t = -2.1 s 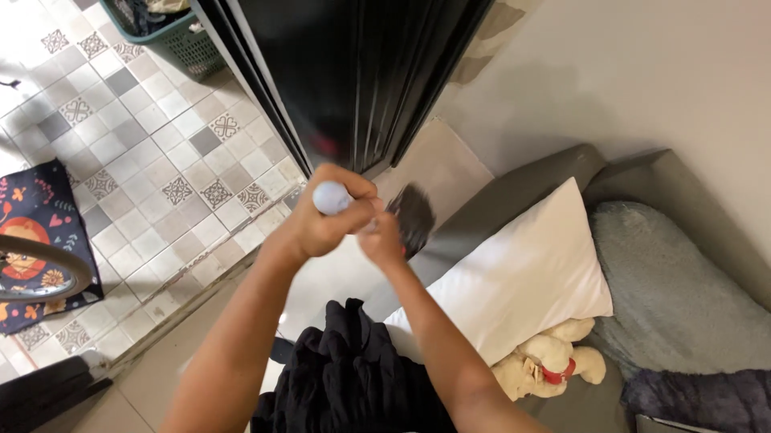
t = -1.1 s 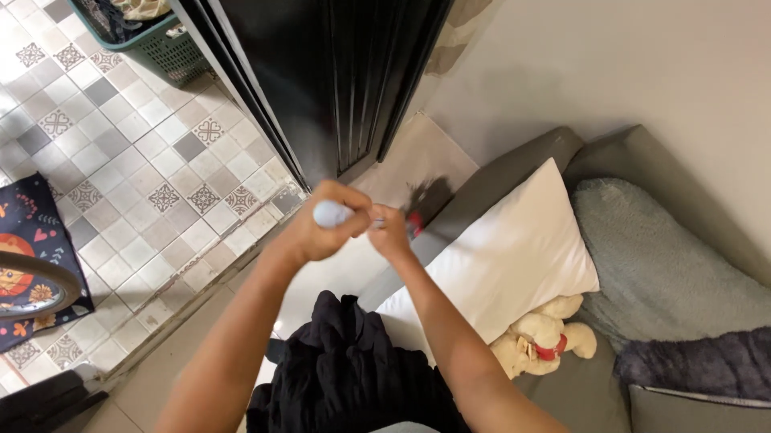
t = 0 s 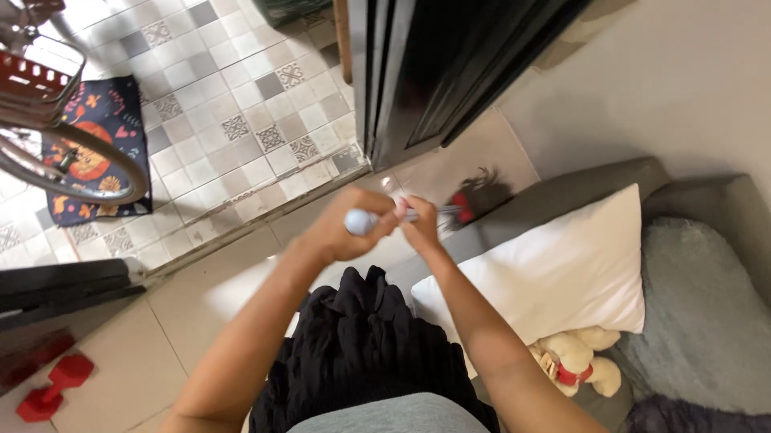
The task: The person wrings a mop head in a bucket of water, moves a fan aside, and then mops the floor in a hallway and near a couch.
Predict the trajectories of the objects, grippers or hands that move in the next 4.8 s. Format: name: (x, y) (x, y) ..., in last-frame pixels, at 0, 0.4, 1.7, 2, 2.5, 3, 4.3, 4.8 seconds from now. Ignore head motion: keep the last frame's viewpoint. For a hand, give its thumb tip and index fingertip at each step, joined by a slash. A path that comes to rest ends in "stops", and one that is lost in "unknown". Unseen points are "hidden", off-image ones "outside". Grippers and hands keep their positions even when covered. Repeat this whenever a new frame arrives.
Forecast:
gray string mop with light blue handle: (414, 215) (301, 242) (241, 349) (235, 394) (340, 322) (268, 331) (250, 391) (275, 429)
left hand: (405, 215)/(393, 231) (421, 228)/(383, 244) (169, 432)/outside outside (299, 397)/(300, 393) (207, 373)/(204, 378) outside outside
right hand: (399, 207)/(403, 211) (331, 211)/(322, 215) (225, 341)/(230, 326) (225, 368)/(223, 348) (340, 295)/(349, 302) (275, 312)/(271, 295) (253, 349)/(266, 352) (269, 385)/(284, 387)

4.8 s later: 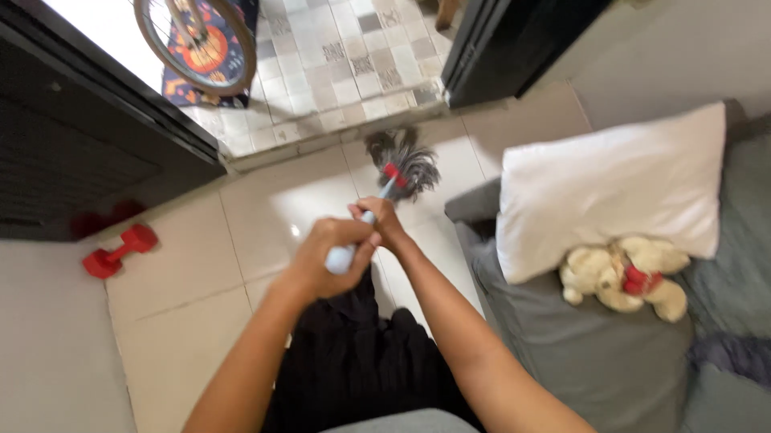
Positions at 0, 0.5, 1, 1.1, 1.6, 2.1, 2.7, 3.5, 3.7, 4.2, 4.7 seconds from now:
gray string mop with light blue handle: (372, 213) (384, 302) (347, 327) (323, 333) (327, 345) (313, 329) (346, 350) (341, 422) outside outside outside
left hand: (376, 239)/(365, 252) (417, 331)/(407, 332) (305, 370)/(295, 382) (276, 376)/(260, 392) (287, 401)/(272, 407) (257, 363)/(249, 372) (302, 398)/(287, 399) outside outside outside outside
right hand: (352, 215)/(364, 221) (369, 286)/(373, 283) (329, 302)/(342, 310) (307, 317)/(314, 318) (322, 317)/(330, 320) (309, 301)/(319, 312) (344, 317)/(352, 326) (308, 391)/(307, 381) (360, 414)/(361, 398) (384, 405)/(395, 413) outside

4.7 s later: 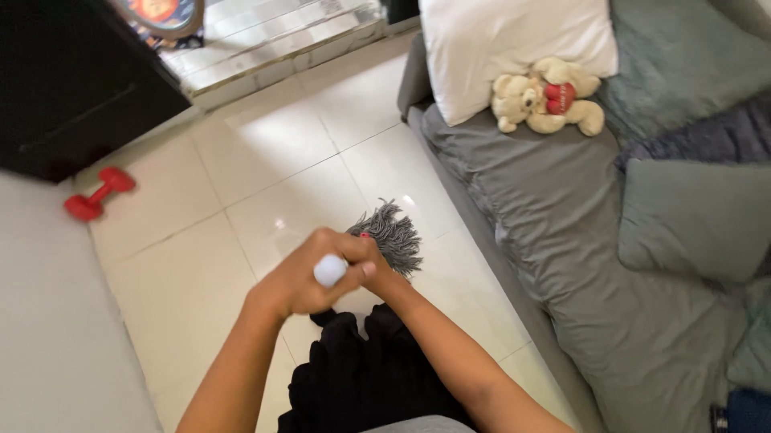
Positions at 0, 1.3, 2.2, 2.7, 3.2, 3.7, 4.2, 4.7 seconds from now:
gray string mop with light blue handle: (359, 243) (360, 236) (357, 300) (432, 323) (418, 317) (497, 362) (510, 370) (533, 343)
left hand: (367, 271)/(358, 276) (345, 262)/(336, 267) (346, 349)/(331, 355) (388, 365)/(391, 367) (428, 375)/(441, 376) (497, 414)/(513, 419) outside outside
right hand: (331, 262)/(335, 256) (341, 229)/(353, 238) (335, 280)/(353, 293) (411, 304)/(419, 316) (377, 299)/(379, 295) (467, 332)/(477, 344) (467, 338)/(478, 350) (488, 313)/(504, 324)

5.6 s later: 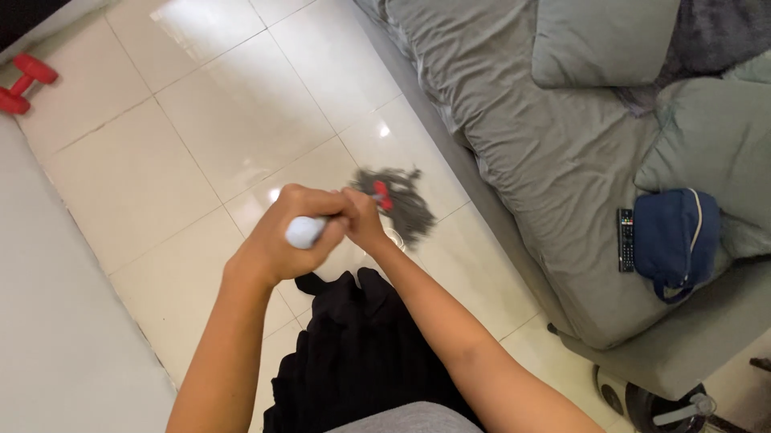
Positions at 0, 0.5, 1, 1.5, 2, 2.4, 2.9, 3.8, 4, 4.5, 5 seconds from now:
gray string mop with light blue handle: (359, 207) (397, 220) (406, 241) (376, 216) (407, 281) (399, 241) (496, 241) (567, 233) (581, 237) (623, 273) (560, 221)
left hand: (341, 225)/(353, 224) (380, 232)/(390, 233) (361, 249)/(373, 255) (375, 276)/(380, 278) (367, 265)/(377, 271) (363, 262)/(375, 266) (486, 265)/(495, 270) (593, 280)/(599, 285) (604, 266)/(614, 272) (617, 282)/(632, 295) (579, 265)/(584, 269)
right hand: (333, 203)/(346, 209) (375, 224)/(381, 221) (392, 227)/(399, 236) (360, 200)/(373, 213) (394, 265)/(398, 273) (379, 221)/(390, 234) (460, 217)/(468, 229) (516, 208)/(526, 223) (530, 209)/(535, 225) (580, 250)/(584, 263) (516, 201)/(522, 217)

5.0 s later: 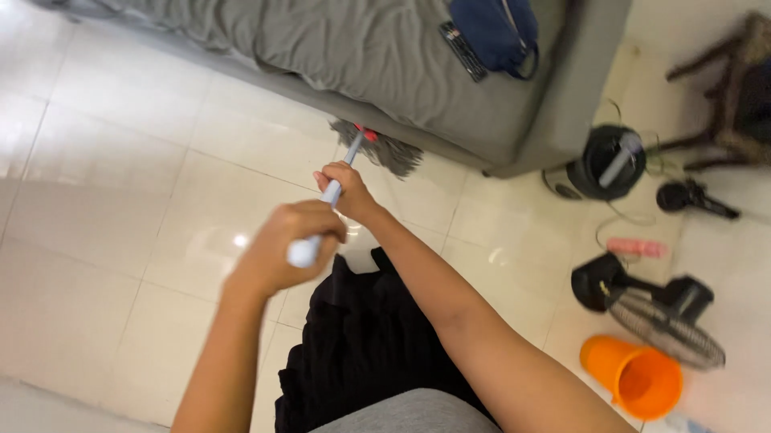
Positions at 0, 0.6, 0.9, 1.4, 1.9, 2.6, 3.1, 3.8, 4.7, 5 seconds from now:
gray string mop with light blue handle: (336, 185) (380, 222) (356, 256) (182, 291) (90, 285) (59, 198) (22, 170) (0, 153) (74, 152) (73, 131)
left hand: (330, 238)/(337, 239) (341, 251)/(351, 255) (305, 269)/(317, 273) (193, 351)/(196, 346) (121, 357)/(94, 333) (37, 320)/(14, 307) (10, 297)/(2, 284) (3, 312)/(4, 301) (26, 309)/(33, 300) (21, 313)/(31, 304)
right hand: (315, 177)/(332, 188) (368, 215)/(374, 219) (346, 247)/(348, 248) (191, 278)/(195, 272) (139, 298)/(140, 308) (105, 239)/(110, 244) (77, 261)/(84, 262) (8, 169)/(23, 188) (92, 201)/(103, 219) (85, 157)/(98, 160)

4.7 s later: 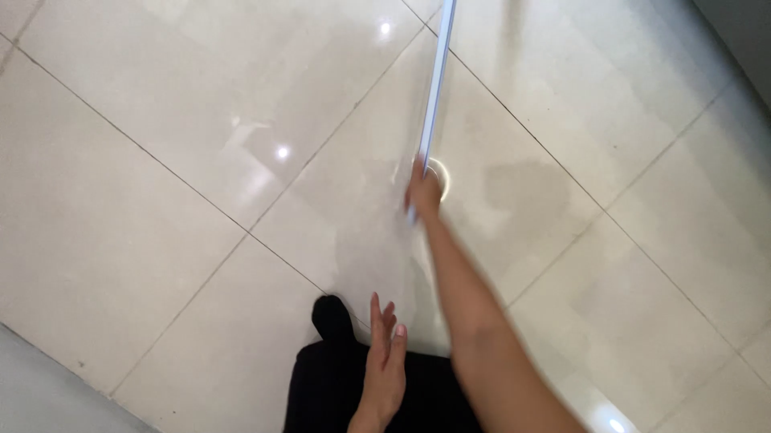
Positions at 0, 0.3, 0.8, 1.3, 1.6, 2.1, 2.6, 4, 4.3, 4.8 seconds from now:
gray string mop with light blue handle: (436, 84) (469, 57) (441, 154) (532, 88) (504, 127) (476, 158) (538, 147) (535, 195) (503, 169) (510, 173)
left hand: (400, 323)/(374, 294) (402, 330)/(377, 302) (412, 331)/(380, 303) (416, 351)/(389, 314) (427, 343)/(398, 307) (439, 341)/(406, 306) (434, 345)/(400, 308) (416, 342)/(384, 312) (422, 344)/(388, 312) (409, 343)/(374, 313)
right hand: (418, 157)/(411, 183) (459, 99)/(463, 108) (405, 324)/(400, 334) (517, 120)/(510, 143) (477, 205)/(481, 216) (427, 245)/(422, 252) (495, 209)/(501, 214) (471, 315)/(474, 323) (453, 247)/(452, 253) (455, 253)/(452, 260)

